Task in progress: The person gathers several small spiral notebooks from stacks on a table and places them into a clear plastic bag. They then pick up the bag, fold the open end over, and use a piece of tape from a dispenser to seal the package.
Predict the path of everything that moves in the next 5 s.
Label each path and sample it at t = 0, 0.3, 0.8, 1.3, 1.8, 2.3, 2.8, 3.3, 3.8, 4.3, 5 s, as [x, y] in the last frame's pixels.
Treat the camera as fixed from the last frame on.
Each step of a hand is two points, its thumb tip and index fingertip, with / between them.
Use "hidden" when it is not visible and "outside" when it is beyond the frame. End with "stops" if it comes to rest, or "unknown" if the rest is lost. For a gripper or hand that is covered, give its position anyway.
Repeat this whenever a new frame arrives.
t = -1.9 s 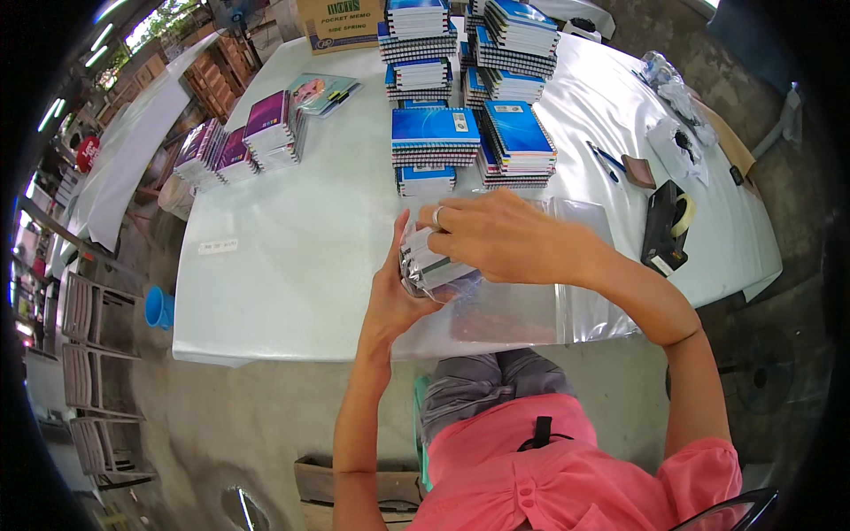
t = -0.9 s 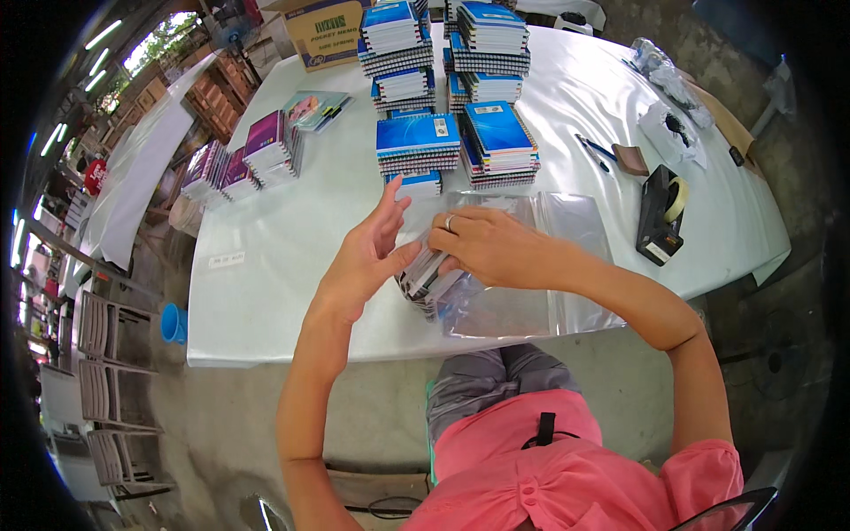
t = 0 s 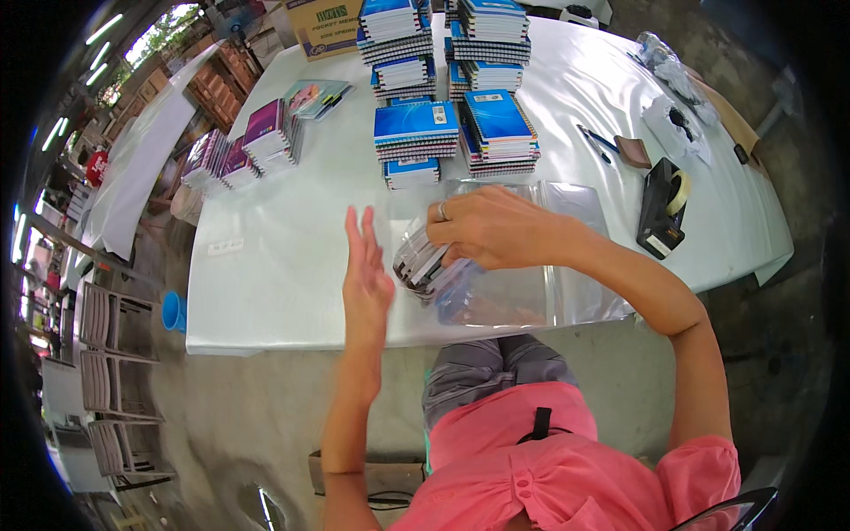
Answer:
clear plastic bag of small spiral notebooks: [430, 265] [418, 265] [416, 270] [417, 278] [428, 278] [436, 277] [427, 280] [432, 276] [441, 271] [452, 283] [451, 262]
small green spiral notebook: [428, 267] [409, 261] [409, 264] [407, 262] [416, 260] [411, 251] [395, 250] [401, 243] [416, 228] [446, 239] [568, 96]
left hand: [394, 265]/[360, 209] [472, 291]/[340, 251] [419, 276]/[338, 237] [417, 273]/[342, 232] [416, 268]/[342, 231] [433, 248]/[353, 222] [425, 258]/[352, 226] [433, 248]/[366, 219] [427, 257]/[362, 229] [452, 296]/[443, 260] [453, 314]/[410, 226]
right hand: [451, 254]/[447, 242] [427, 267]/[438, 252] [440, 266]/[442, 254] [442, 259]/[440, 245] [441, 258]/[444, 246] [438, 250]/[444, 240] [421, 261]/[408, 247] [436, 258]/[422, 236] [433, 220]/[420, 196] [477, 216]/[460, 190] [613, 97]/[615, 92]

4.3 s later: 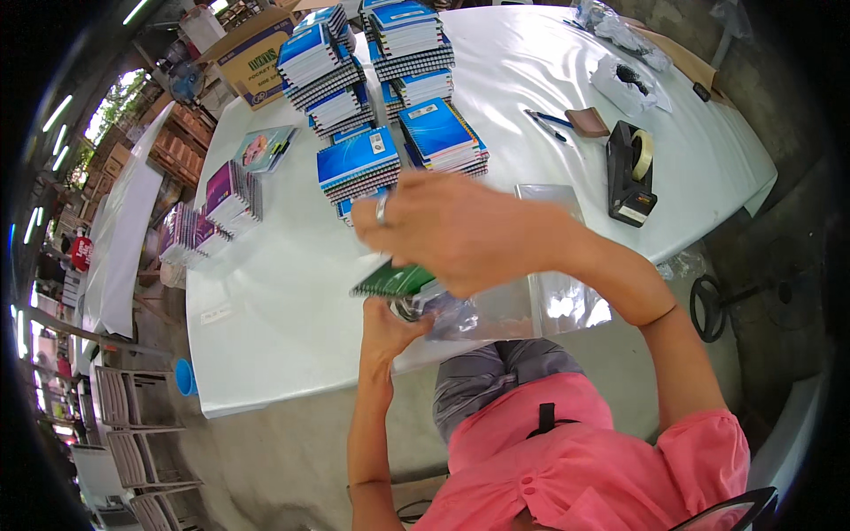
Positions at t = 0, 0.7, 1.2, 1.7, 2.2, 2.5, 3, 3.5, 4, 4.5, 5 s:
clear plastic bag of small spiral notebooks: [430, 305] [420, 289] [418, 292] [384, 280] [378, 290] [383, 293] [384, 294] [382, 284] [386, 289] [377, 296] [382, 290]
small green spiral notebook: [398, 277] [495, 92] [521, 139] stops
left hand: [432, 318]/[416, 285] [432, 340]/[374, 263] [437, 334]/[356, 261] [397, 325]/[306, 261] [337, 290]/[285, 215] [332, 305]/[284, 215] [342, 301]/[284, 232] [406, 326]/[334, 251] [408, 320]/[340, 253] [375, 325]/[301, 260] [351, 300]/[325, 206]
right hand: [418, 252]/[393, 233] [546, 77]/[547, 71] [491, 274]/[458, 191] [436, 281]/[407, 208] [413, 280]/[397, 277] [406, 266]/[388, 267] [409, 264]/[409, 264] [408, 266]/[412, 255] [399, 269]/[404, 260] [410, 284]/[411, 280] [421, 288]/[412, 281]

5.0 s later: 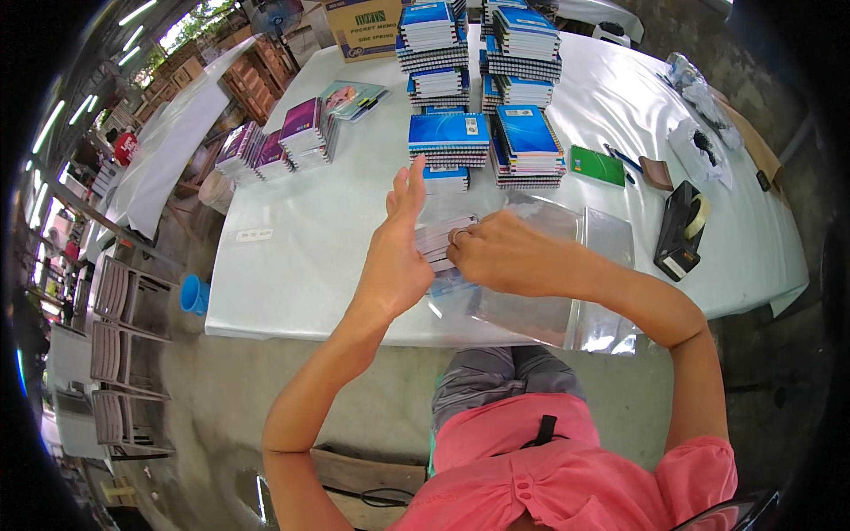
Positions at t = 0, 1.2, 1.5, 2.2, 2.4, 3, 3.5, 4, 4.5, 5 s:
clear plastic bag of small spiral notebooks: [445, 254] [445, 251] [441, 245] [424, 264] stops
left hand: [412, 254]/[421, 159] [453, 283]/[409, 212] [442, 256]/[416, 220] [405, 235]/[376, 192] [427, 236]/[417, 191] [427, 237]/[398, 189] [426, 239]/[394, 185] unknown
right hand: [479, 264]/[472, 255] [482, 207]/[476, 180] [456, 264]/[463, 223] [442, 251]/[441, 236] [440, 264]/[432, 249] [441, 262]/[436, 251] [438, 249]/[435, 246] [435, 251]/[433, 244] [435, 251]/[432, 249] [429, 252]/[432, 244]

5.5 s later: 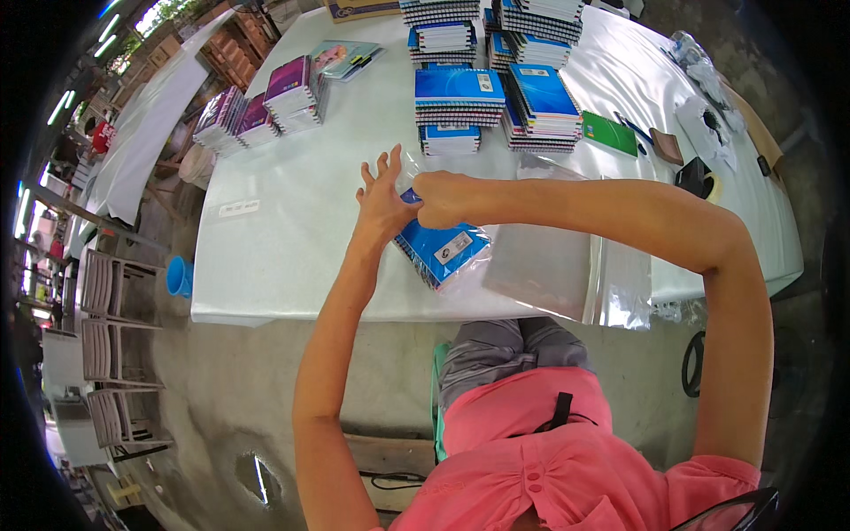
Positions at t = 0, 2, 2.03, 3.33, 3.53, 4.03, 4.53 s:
clear plastic bag of small spiral notebooks: [438, 239] [420, 236] [420, 236] [430, 234] stops
right hand: [433, 222]/[433, 216] [690, 243]/[699, 253] [689, 242]/[700, 250] [465, 257]/[461, 250] [466, 257]/[463, 250] [470, 258]/[457, 248] [470, 249]/[466, 247]

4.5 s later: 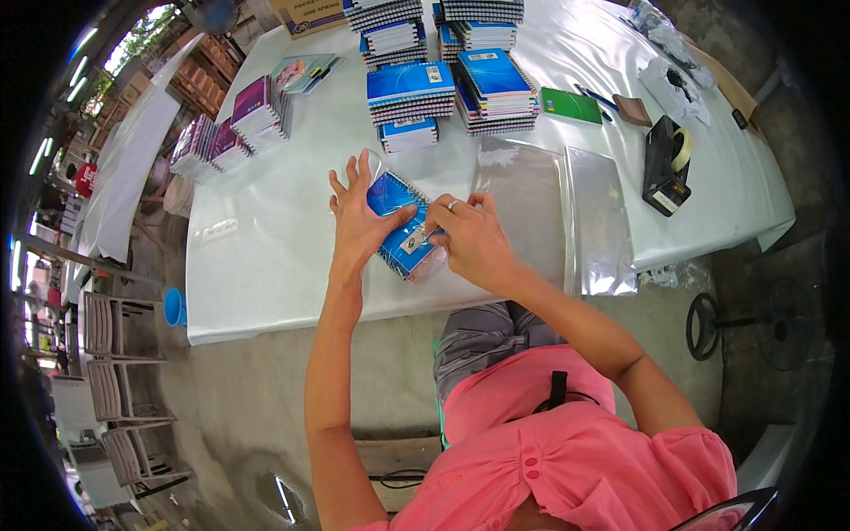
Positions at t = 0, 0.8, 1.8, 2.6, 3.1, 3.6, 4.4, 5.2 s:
right hand: [440, 236]/[434, 233] [430, 238]/[426, 224] [436, 237]/[423, 232] [442, 238]/[422, 246] [436, 235]/[417, 246] [439, 236]/[424, 246] [439, 253]/[427, 239] [445, 250]/[428, 238]

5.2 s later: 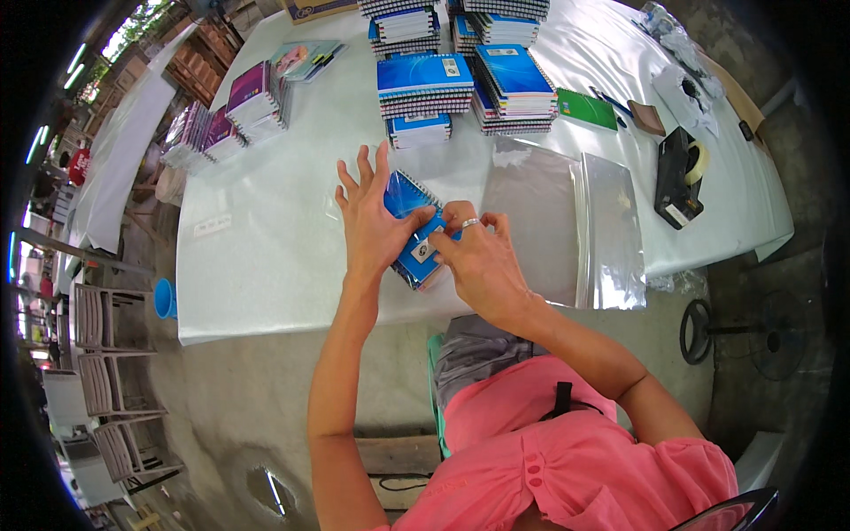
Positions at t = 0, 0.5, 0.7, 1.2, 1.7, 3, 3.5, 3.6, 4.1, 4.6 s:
clear plastic bag of small spiral notebooks: [414, 231] [414, 230] [413, 230] [414, 232] [414, 229] [412, 230] [414, 232] [414, 232] [417, 232] [396, 236]
left hand: [429, 213]/[384, 145] [427, 213]/[383, 151] [428, 212]/[383, 151] [428, 213]/[381, 151] [427, 212]/[377, 149] [427, 214]/[393, 153] [431, 210]/[390, 153] [429, 210]/[388, 153] [402, 191]/[368, 148] [362, 248]/[335, 221]
right hand: [456, 259]/[439, 246] [449, 257]/[437, 245] [454, 257]/[439, 250] [447, 257]/[437, 247] [452, 253]/[442, 247] [433, 253]/[433, 224] [440, 247]/[440, 235] [438, 250]/[436, 232] [469, 260]/[484, 243] [449, 213]/[449, 194]

